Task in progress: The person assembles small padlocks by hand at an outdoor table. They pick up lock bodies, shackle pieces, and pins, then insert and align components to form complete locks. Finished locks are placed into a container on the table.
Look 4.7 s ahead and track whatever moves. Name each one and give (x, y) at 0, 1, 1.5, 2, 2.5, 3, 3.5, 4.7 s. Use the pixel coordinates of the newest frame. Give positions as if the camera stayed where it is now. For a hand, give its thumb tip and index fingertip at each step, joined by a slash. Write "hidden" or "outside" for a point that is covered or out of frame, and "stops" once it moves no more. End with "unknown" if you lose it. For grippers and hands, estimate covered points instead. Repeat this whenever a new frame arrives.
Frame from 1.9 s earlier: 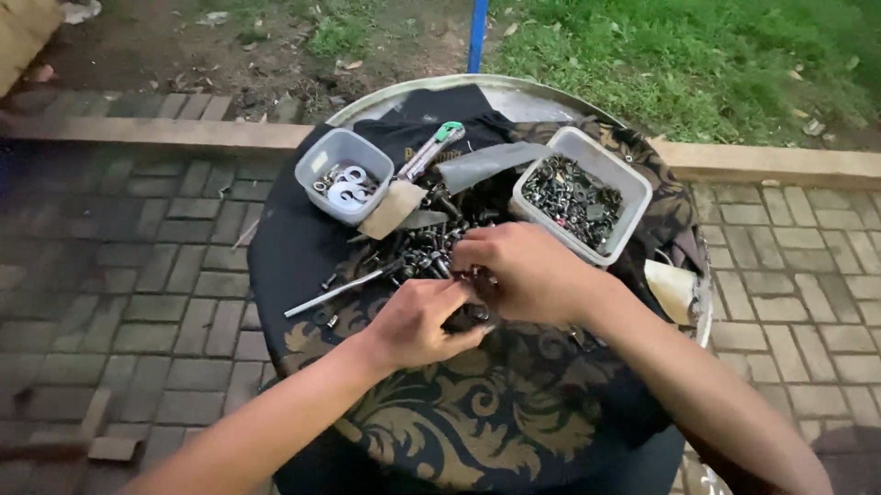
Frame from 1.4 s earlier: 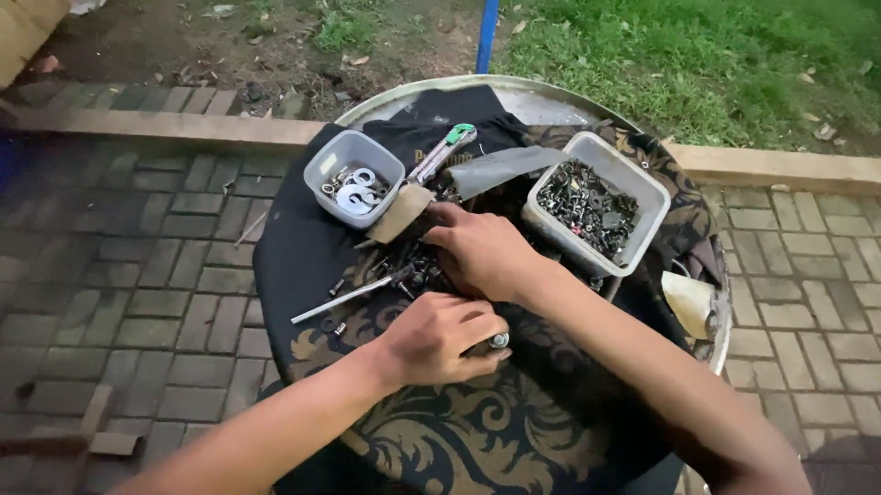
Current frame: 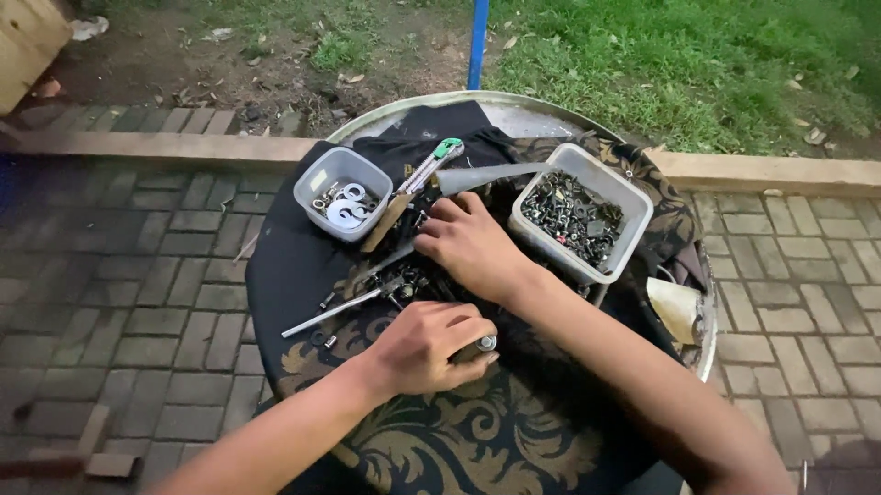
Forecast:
small cylindrical metal lock part: (485, 344) (425, 294) (442, 304) (458, 314) (474, 323) (483, 336) (482, 337) (486, 344)
small grey pointed sandpaper piece: (394, 256) (446, 238) (437, 256) (439, 263) stops
left hand: (492, 351)/(493, 337) (463, 300)/(452, 271) (460, 286)/(458, 254) (429, 268)/(445, 251) (481, 329)/(494, 312) (488, 348)/(499, 325) (480, 344)/(490, 324) (477, 316)/(480, 305)
right hand: (426, 246)/(426, 248) (475, 267)/(491, 279) (468, 307)/(468, 290) (499, 275)/(489, 256) (530, 268)/(528, 271) (502, 269)/(492, 261) (509, 304)/(507, 293) (485, 309)/(484, 309)

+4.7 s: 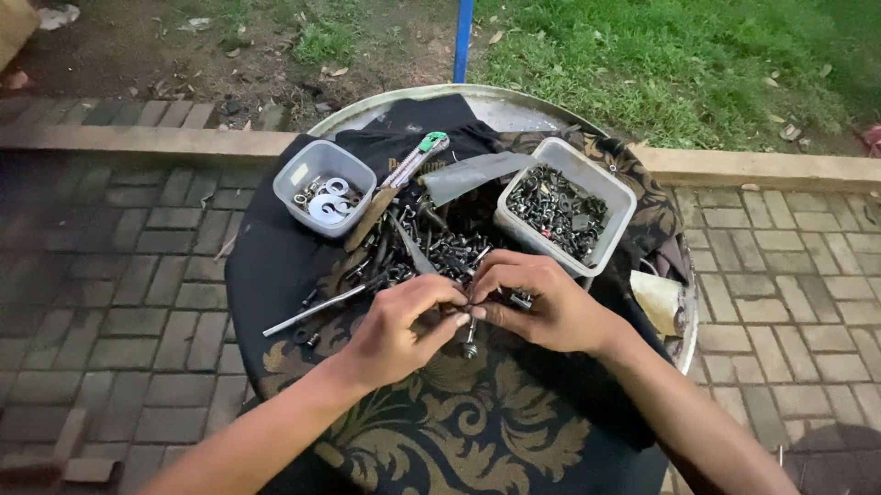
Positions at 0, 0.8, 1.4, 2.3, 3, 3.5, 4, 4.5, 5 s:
left hand: (462, 310)/(465, 299) (461, 308)/(471, 303) (456, 313)/(462, 308) (465, 321)/(469, 322) (451, 356)/(482, 341) (470, 350)/(475, 335) (471, 343)/(480, 323) (467, 339)/(480, 318) (467, 343)/(473, 317)
right hand: (469, 303)/(468, 303) (476, 320)/(477, 316) (472, 316)/(466, 318) (495, 275)/(485, 269) (482, 303)/(486, 292) (477, 296)/(474, 285) (475, 293)/(481, 298) stops

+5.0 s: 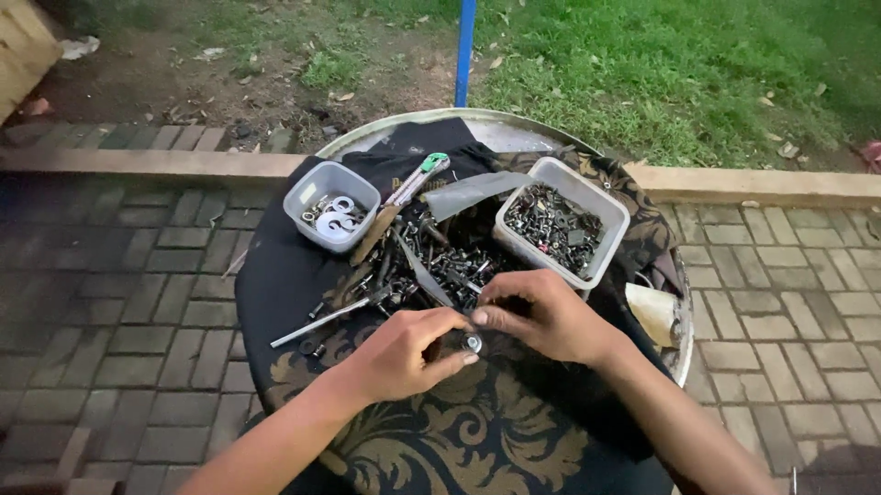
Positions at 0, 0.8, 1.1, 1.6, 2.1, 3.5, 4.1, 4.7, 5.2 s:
right hand: (474, 306)/(476, 313) (491, 338)/(480, 324) (480, 351)/(470, 337) (476, 356)/(467, 338) (473, 349)/(464, 333) (487, 327)/(482, 326) (486, 336)/(486, 333) stops

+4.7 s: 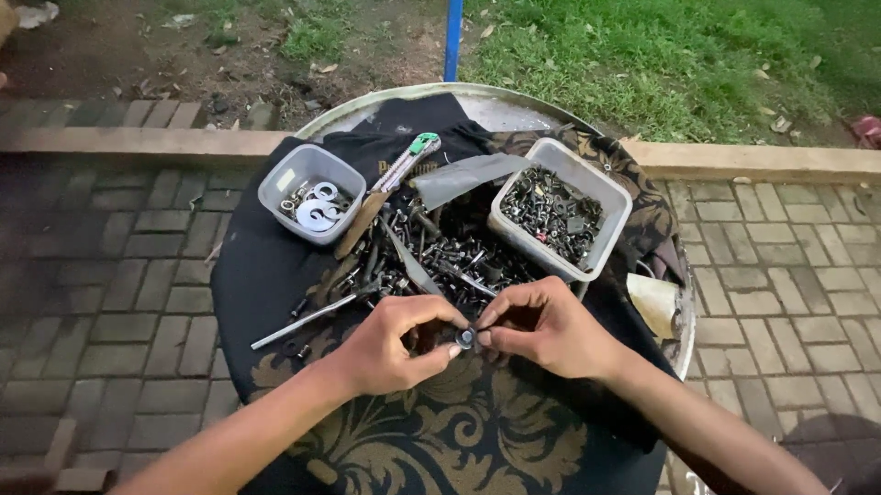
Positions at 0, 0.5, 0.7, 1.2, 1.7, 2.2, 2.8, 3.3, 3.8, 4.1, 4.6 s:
left hand: (459, 342)/(470, 325) (461, 340)/(470, 319) (461, 347)/(461, 326) (464, 346)/(458, 331) (464, 344)/(455, 332) (465, 339)/(450, 336) (466, 340)/(451, 336) (465, 344)/(467, 325) (461, 339)/(468, 322) (465, 347)/(467, 332) (462, 344)/(471, 329)
right hand: (480, 337)/(475, 339) (481, 333)/(480, 338) (482, 333)/(481, 337) (484, 333)/(482, 337) (486, 333)/(481, 336) (482, 332)/(477, 334) (476, 336)/(477, 336) (485, 314)/(485, 315) (488, 325)/(486, 329) (481, 326)/(487, 330) (476, 327)/(496, 322)

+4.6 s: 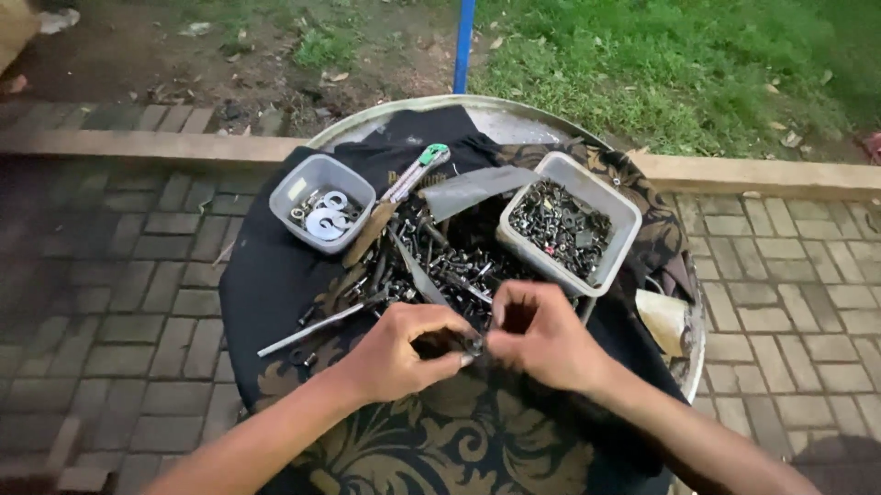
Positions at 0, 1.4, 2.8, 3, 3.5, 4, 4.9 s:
small cylindrical metal lock part: (472, 345) (473, 344) (460, 329) (458, 329) (465, 336) (440, 331) (469, 352)
left hand: (467, 357)/(476, 341) (467, 349)/(478, 333) (458, 326)/(464, 323) (456, 323)/(464, 322) (458, 329)/(461, 332) (442, 334)/(448, 320) (468, 368)/(473, 342)
right hand: (481, 339)/(501, 335) (475, 334)/(505, 327) (483, 328)/(477, 324) (475, 330)/(470, 323) (475, 337)/(469, 334) (491, 308)/(498, 306) (491, 335)/(487, 331)

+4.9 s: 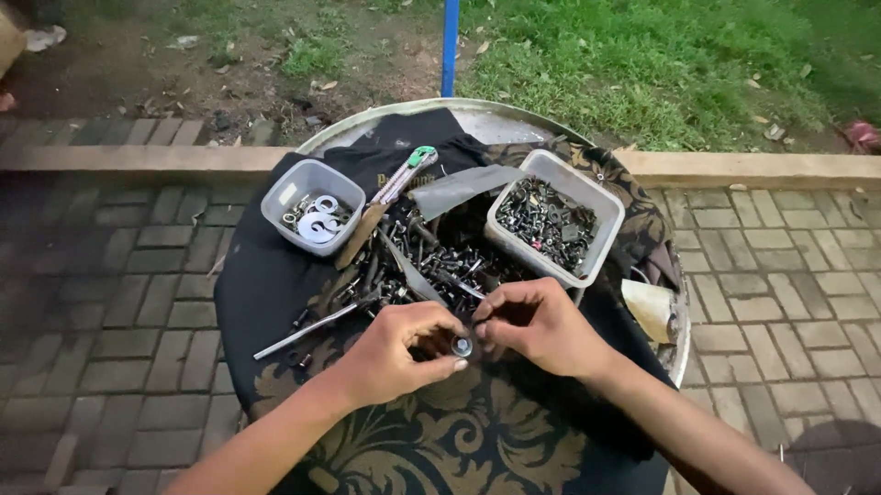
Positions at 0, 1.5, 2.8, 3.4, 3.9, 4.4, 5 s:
left hand: (460, 362)/(464, 337) (458, 351)/(449, 342) (455, 350)/(451, 340) (458, 353)/(451, 342) (455, 351)/(462, 333) (456, 353)/(451, 346) (455, 354)/(446, 347)
right hand: (482, 329)/(477, 325) (470, 338)/(478, 337) (468, 331)/(497, 320) (474, 324)/(495, 323) (481, 325)/(481, 329) stops

